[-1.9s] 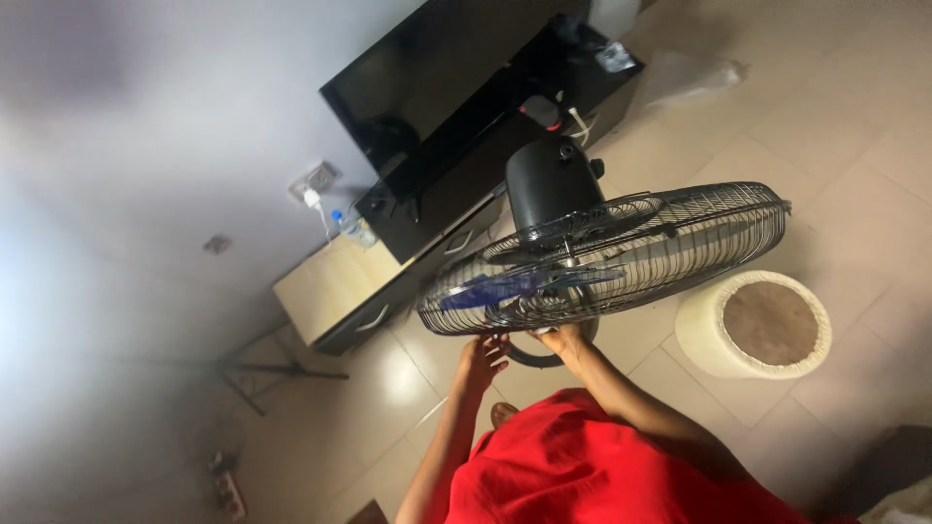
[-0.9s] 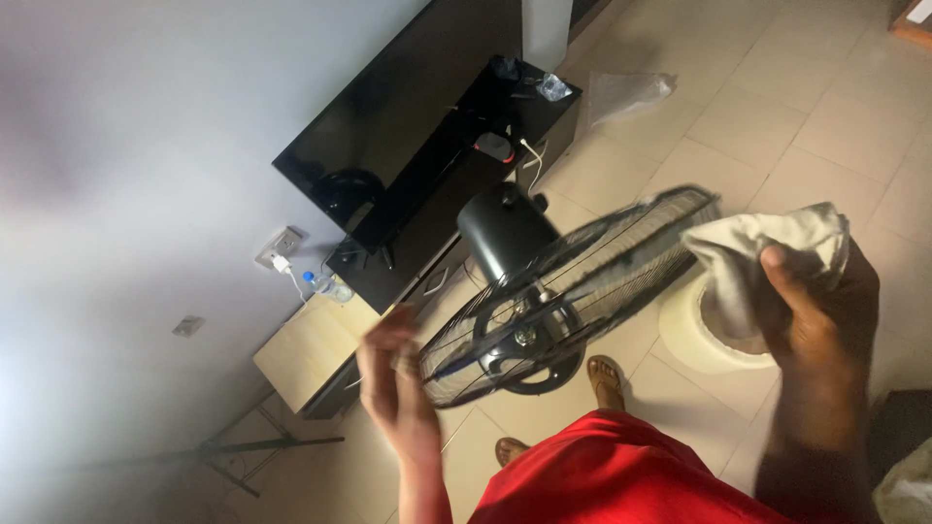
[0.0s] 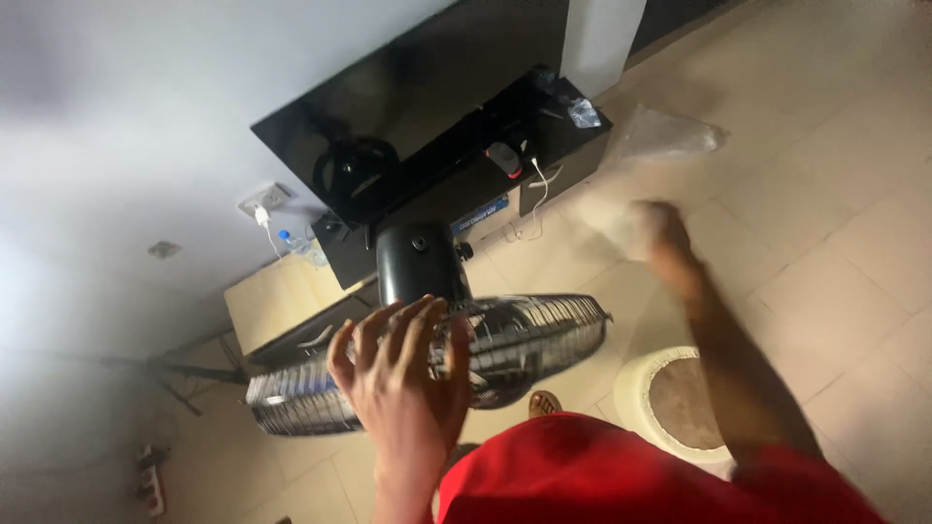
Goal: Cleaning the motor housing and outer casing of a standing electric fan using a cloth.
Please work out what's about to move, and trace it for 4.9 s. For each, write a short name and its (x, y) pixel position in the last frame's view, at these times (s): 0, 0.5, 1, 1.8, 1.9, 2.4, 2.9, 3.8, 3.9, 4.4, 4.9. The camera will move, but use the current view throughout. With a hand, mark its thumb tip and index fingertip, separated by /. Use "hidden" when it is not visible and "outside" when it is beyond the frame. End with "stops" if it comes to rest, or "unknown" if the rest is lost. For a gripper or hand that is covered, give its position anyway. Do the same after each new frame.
black standing fan: (425, 303) (438, 309) (424, 315) (426, 326) (437, 327) (465, 310) (454, 301) (447, 282) (454, 285) (459, 287) (451, 286)
white cloth: (616, 226) (601, 253) (481, 316) (447, 308) (445, 306) (500, 309) (466, 267) (461, 274) (472, 262) (432, 309) (397, 309)
left hand: (458, 319)/(438, 302) (451, 321)/(441, 319) (440, 333)/(439, 323) (424, 349)/(410, 325) (418, 347)/(398, 327) (395, 370)/(315, 392) (401, 368)/(319, 381) (396, 344)/(326, 359) (389, 355)/(321, 373) (402, 374)/(339, 375) (408, 353)/(337, 359)
right hand: (607, 215)/(614, 215) (618, 233)/(618, 222) (490, 366)/(486, 345) (487, 316)/(445, 299) (489, 319)/(451, 311) (560, 323)/(504, 310) (503, 245)/(464, 253) (503, 269)/(486, 294) (514, 263)/(501, 284) (474, 310)/(450, 328) (456, 297)/(421, 310)

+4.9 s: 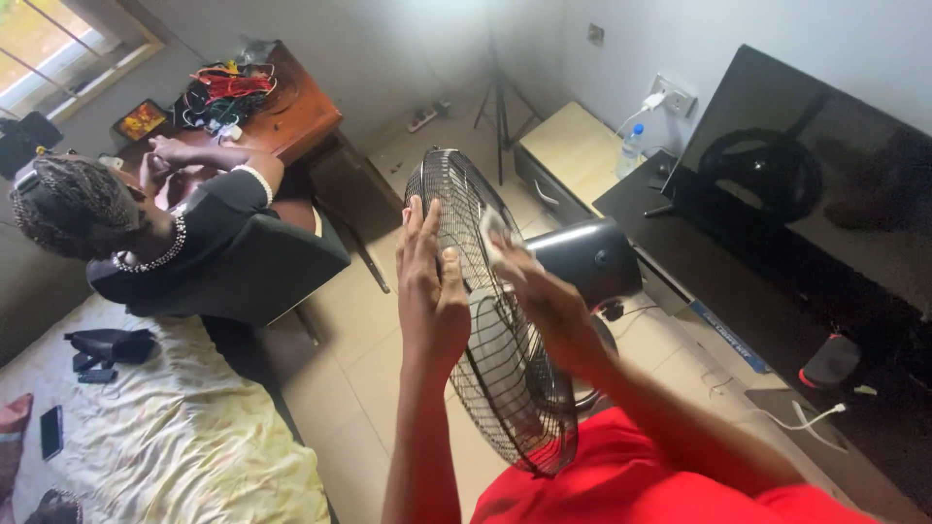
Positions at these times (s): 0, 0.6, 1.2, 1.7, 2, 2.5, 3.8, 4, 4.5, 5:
black standing fan: (521, 284) (541, 264) (529, 272) (520, 274) (529, 279) (538, 284) (537, 285) (539, 280) stops
white cloth: (497, 240) (549, 255) (600, 237) (616, 261) (581, 223) (608, 268) (603, 222) (609, 263) (611, 254) (586, 225)
left hand: (451, 255)/(436, 201) (428, 255)/(402, 229) (578, 269)/(554, 241) (575, 260)/(578, 273) (576, 252)/(574, 258) (574, 249)/(566, 250) (569, 243)/(556, 242) (580, 239)/(555, 242) stops
right hand: (521, 294)/(498, 262) (577, 279)/(570, 290) (624, 277)/(596, 272) (634, 297)/(623, 301) (588, 221)/(573, 227) (604, 244)/(595, 258) (612, 216)/(612, 205) (630, 276)/(625, 277) (619, 243)/(613, 238) (599, 230)/(589, 224)

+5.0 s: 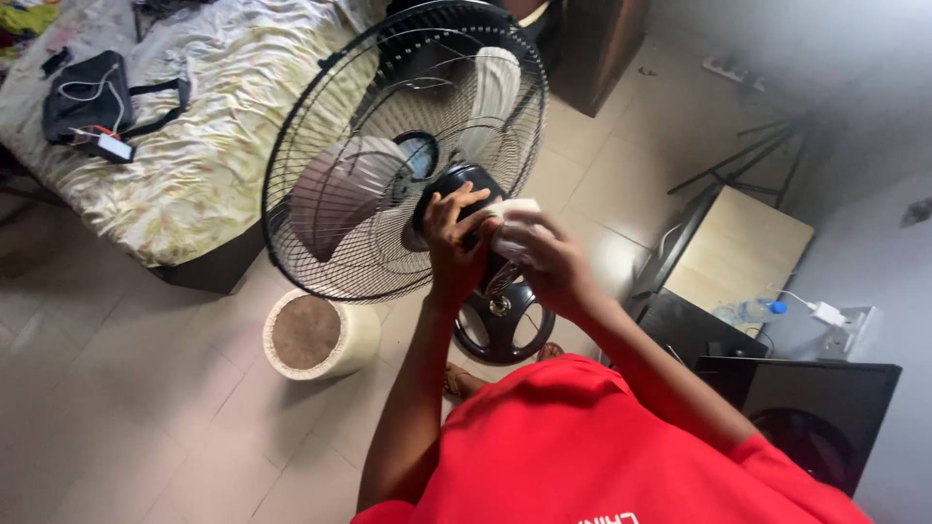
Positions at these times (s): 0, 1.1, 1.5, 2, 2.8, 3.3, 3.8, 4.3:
white cloth: (514, 226) hidden hidden (527, 290) (447, 272) (508, 313) (540, 283) (511, 286)
right hand: (519, 244)/(510, 226) (513, 252)/(508, 253) (520, 230)/(508, 230) (531, 265)/(523, 264) (485, 277)/(464, 273) (521, 313)/(513, 308) (550, 271)/(541, 280) (508, 307)/(504, 292)

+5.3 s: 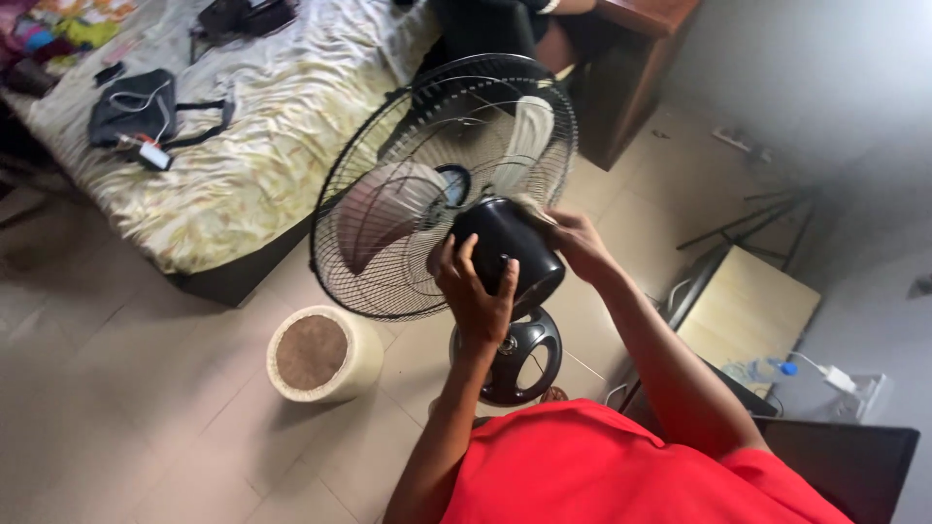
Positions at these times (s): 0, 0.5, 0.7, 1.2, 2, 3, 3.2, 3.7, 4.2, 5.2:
black standing fan: (478, 218) (485, 220) (494, 220) (499, 227) (491, 228) (522, 217) (542, 222) (582, 215) (557, 189) (559, 191)
white cloth: (533, 210) hidden hidden hidden hidden hidden hidden hidden hidden (560, 213)
left hand: (516, 262)/(471, 238) (475, 279)/(466, 266) (469, 280)/(480, 266) (500, 301)/(506, 292) (499, 319)/(499, 302) (519, 297)/(513, 280) (528, 297)/(526, 275) (531, 263)/(542, 257) (506, 258)/(525, 253) (519, 253)/(512, 234)
right hand: (540, 226)/(529, 214) (544, 278)/(537, 274) (545, 275)/(538, 274) (535, 307)/(532, 298) (560, 268)/(551, 258) (596, 296)/(582, 282) (598, 304)/(582, 288) (598, 338)/(580, 321) (523, 255)/(507, 245) (588, 218)/(580, 188)

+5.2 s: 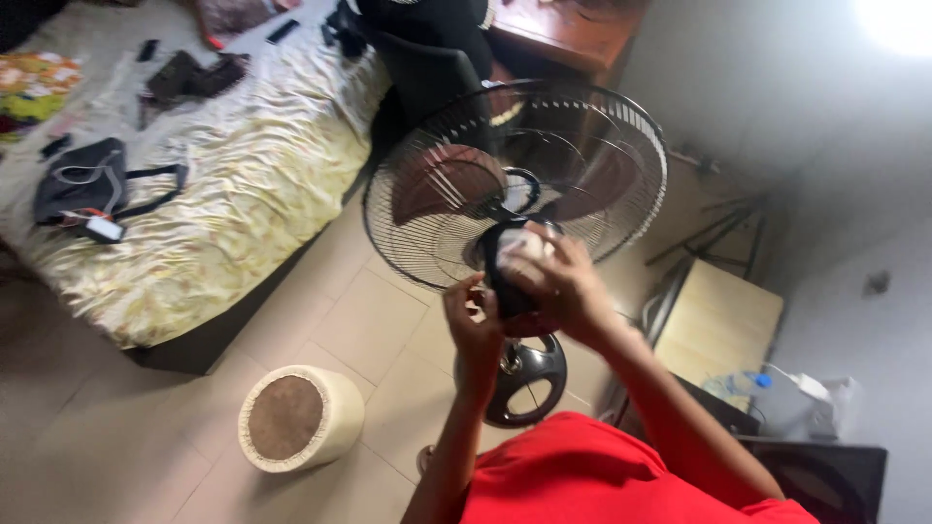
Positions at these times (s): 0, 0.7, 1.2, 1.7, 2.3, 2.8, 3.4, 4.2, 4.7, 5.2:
white cloth: (521, 252) (497, 275) (524, 253) (552, 256) (583, 292) hidden hidden (542, 264) (528, 255) (519, 261)
left hand: (488, 293)/(479, 275) (507, 308)/(491, 277) (521, 298)/(494, 273) (528, 287)/(513, 271) (532, 281)/(526, 266) (525, 284)/(521, 264) (531, 304)/(516, 263) (522, 274)/(513, 269) (492, 297)/(505, 261) (493, 299)/(507, 267)
right hand: (548, 256)/(537, 226) (516, 281)/(508, 259) (540, 259)/(538, 246) (557, 270)/(559, 261) (572, 295)/(566, 312) (564, 308)/(555, 310) (574, 294)/(551, 306) (527, 325)/(531, 278) (513, 303)/(509, 295) (523, 294)/(515, 276)

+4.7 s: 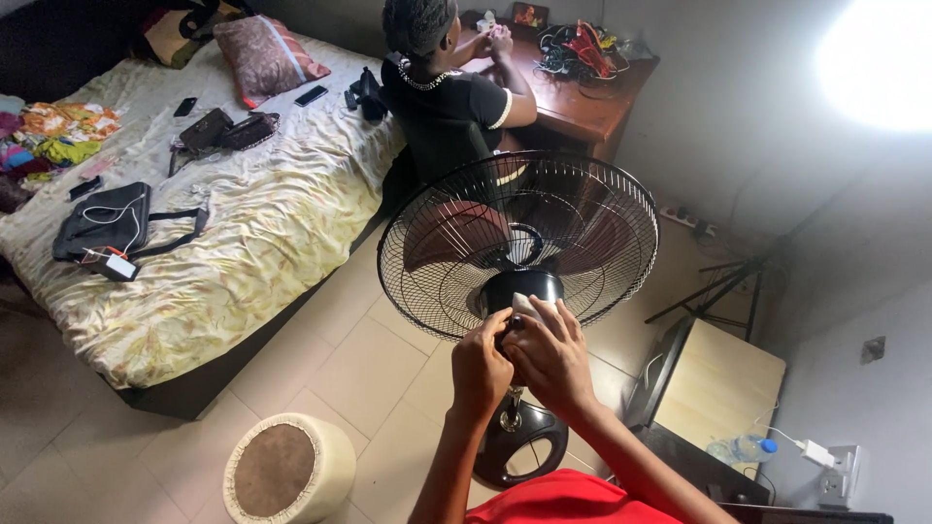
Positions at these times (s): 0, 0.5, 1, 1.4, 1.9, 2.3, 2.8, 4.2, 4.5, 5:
black standing fan: (521, 281) (520, 273) (517, 275) (520, 274) (518, 279) (517, 272) (512, 278) (515, 281) (514, 274) (501, 262)
white cloth: (527, 307) (519, 313) (514, 314) (539, 297) (552, 305) (533, 287) (575, 322) (410, 213) (487, 160) (554, 136)
left hand: (493, 345)/(506, 311) (493, 346)/(507, 317) (515, 332)/(512, 316) (515, 329)/(505, 317) (535, 314)/(518, 316) (520, 311)/(508, 283) (528, 313)/(484, 291) (388, 262)/(390, 259) (382, 256)/(381, 256) (449, 195)/(438, 170)
right hand: (512, 351)/(509, 343) (522, 343)/(515, 326) (522, 355)/(517, 322) (530, 324)/(537, 292) (556, 321)/(558, 297) (534, 312)/(525, 280) (586, 341)/(576, 327) (404, 253)/(377, 230) (504, 188)/(468, 173) (575, 141)/(553, 133)

